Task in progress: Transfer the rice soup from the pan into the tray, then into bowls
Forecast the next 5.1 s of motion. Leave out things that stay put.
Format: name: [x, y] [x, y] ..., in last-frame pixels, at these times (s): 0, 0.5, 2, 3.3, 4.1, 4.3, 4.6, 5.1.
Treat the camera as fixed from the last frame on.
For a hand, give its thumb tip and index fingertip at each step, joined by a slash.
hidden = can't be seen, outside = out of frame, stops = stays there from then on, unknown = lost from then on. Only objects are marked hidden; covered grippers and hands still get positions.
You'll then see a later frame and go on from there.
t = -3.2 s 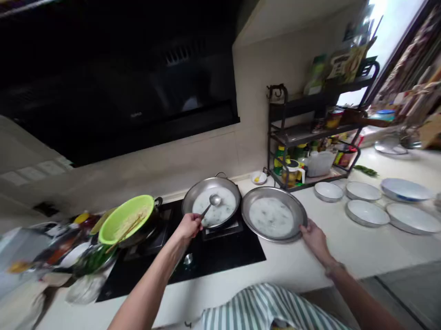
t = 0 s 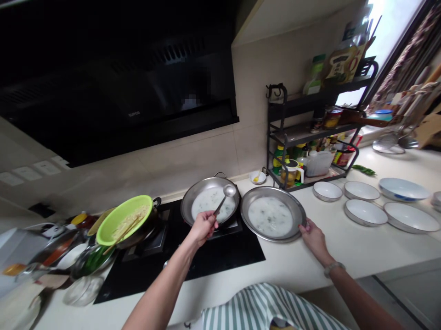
metal ladle: [225, 198] [206, 212] [214, 208] [247, 206] [213, 211] [213, 210] stops
left hand: [222, 216]/[219, 218] [206, 227]/[202, 228] [204, 223]/[205, 219] [239, 227]/[240, 229] [215, 219]/[210, 220] [212, 218]/[207, 219] [205, 220]/[203, 218] [201, 222]/[200, 218]

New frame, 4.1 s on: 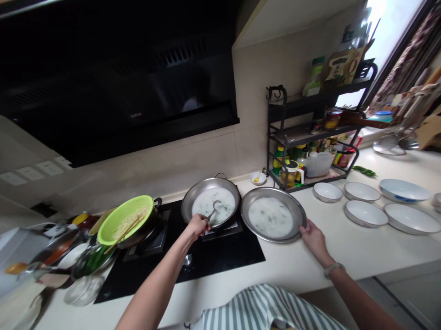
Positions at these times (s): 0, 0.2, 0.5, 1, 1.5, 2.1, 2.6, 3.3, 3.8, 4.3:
metal ladle: [214, 211] [214, 210] [211, 209] [210, 210] [211, 210] [229, 205] [254, 213] [209, 209] stops
left hand: [215, 220]/[210, 220] [212, 218]/[208, 219] [205, 220]/[203, 218] [201, 223]/[200, 219] [202, 223]/[201, 220] [218, 222]/[219, 219] [242, 242]/[247, 236] [206, 224]/[205, 226] [205, 225]/[199, 225] [201, 225]/[198, 223]

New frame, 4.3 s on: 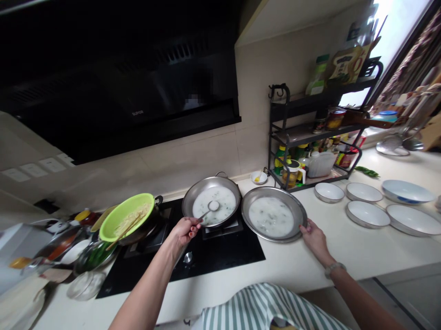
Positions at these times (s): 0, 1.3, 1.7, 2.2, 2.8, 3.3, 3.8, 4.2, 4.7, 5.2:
metal ladle: [209, 211] [248, 215] [253, 210] [214, 206] [209, 212] [213, 209] [214, 211] [222, 205] [251, 217] [246, 205]
left hand: [201, 224]/[199, 221] [240, 231]/[240, 232] [241, 235]/[246, 234] [211, 221]/[208, 224] [206, 223]/[201, 226] [202, 224]/[201, 220] [205, 225]/[203, 222] [211, 221]/[211, 219] [240, 234]/[242, 237] [237, 228]/[240, 227]

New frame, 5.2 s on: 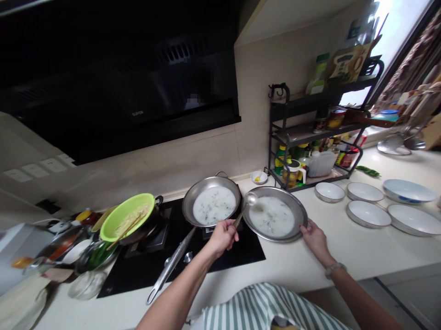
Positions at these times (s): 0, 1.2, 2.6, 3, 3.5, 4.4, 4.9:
metal ladle: [246, 205] [209, 209] [250, 214] [254, 208] [210, 204] [212, 211] [215, 211]
left hand: [238, 227]/[240, 227] [206, 220]/[201, 220] [242, 234]/[243, 237] [244, 233]/[248, 232] [205, 221]/[208, 224] [205, 224]/[201, 223] [205, 224]/[203, 222]

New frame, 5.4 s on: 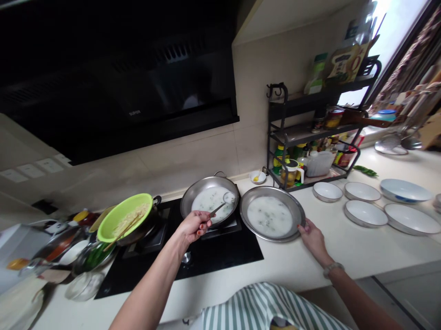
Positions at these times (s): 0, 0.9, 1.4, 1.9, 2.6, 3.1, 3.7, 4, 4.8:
metal ladle: [223, 204] [250, 212] [207, 204] [209, 207] [211, 211] [225, 208] [254, 212] [250, 215] [211, 212]
left hand: [212, 220]/[213, 217] [242, 236]/[244, 236] [206, 219]/[205, 221] unknown

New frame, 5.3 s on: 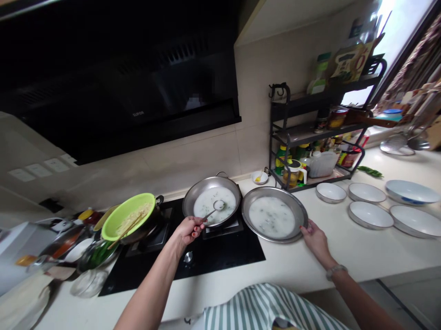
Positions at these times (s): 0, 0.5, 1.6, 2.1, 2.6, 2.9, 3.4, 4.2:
metal ladle: [214, 210] [214, 211] [251, 215] [242, 205] [207, 209] [209, 210] [211, 208] [235, 210]
left hand: [206, 223]/[203, 221] [205, 224]/[203, 222] [240, 236]/[244, 239] [236, 225]/[237, 226] [207, 222]/[205, 224] [209, 220]/[206, 222] [206, 221]/[203, 220] [224, 225]/[225, 223]

